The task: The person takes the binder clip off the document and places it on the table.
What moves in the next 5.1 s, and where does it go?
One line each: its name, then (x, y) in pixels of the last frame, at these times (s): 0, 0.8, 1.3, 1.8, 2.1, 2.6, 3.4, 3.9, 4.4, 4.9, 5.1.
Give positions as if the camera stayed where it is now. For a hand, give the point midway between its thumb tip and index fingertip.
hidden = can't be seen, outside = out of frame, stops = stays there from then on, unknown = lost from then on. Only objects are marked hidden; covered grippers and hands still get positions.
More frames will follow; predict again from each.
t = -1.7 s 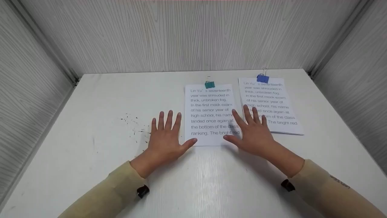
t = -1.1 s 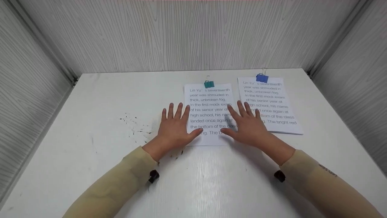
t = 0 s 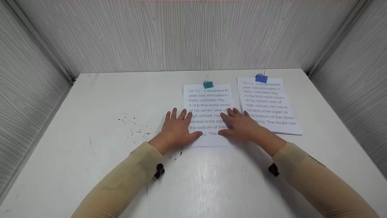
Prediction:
thin printed paper document: (209, 114) (205, 126) (204, 135) (203, 142) (203, 145) stops
teal binder clip: (208, 85) (205, 94) (203, 99) (202, 105) (202, 108) stops
left hand: (194, 119) (190, 133) (188, 143) (186, 151) (186, 155) (186, 158) (178, 105) (178, 107) (179, 109) (180, 105) (181, 109)

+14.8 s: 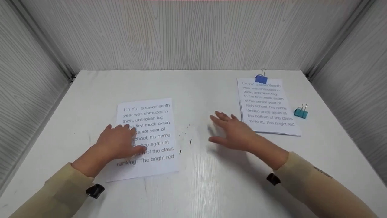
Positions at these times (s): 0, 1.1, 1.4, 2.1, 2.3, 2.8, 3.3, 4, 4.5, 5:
thick printed document with blue clip: (266, 106) (266, 106) (266, 106) (265, 105) (263, 106) (256, 107) (249, 108) (231, 114) (220, 120) (213, 127)
left hand: (139, 137) (236, 123) unknown
right hand: (207, 125) (268, 124) (267, 125) (267, 126) (265, 127) unknown

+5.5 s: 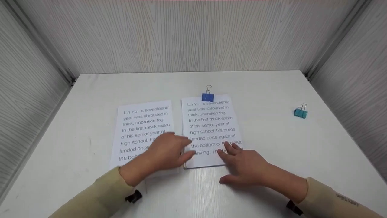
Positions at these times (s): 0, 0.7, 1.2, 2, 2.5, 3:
thick printed document with blue clip: (211, 130) (207, 137) stops
left hand: (190, 146) (185, 104) (185, 105) (188, 102) stops
right hand: (216, 162) (215, 170) (215, 170) unknown

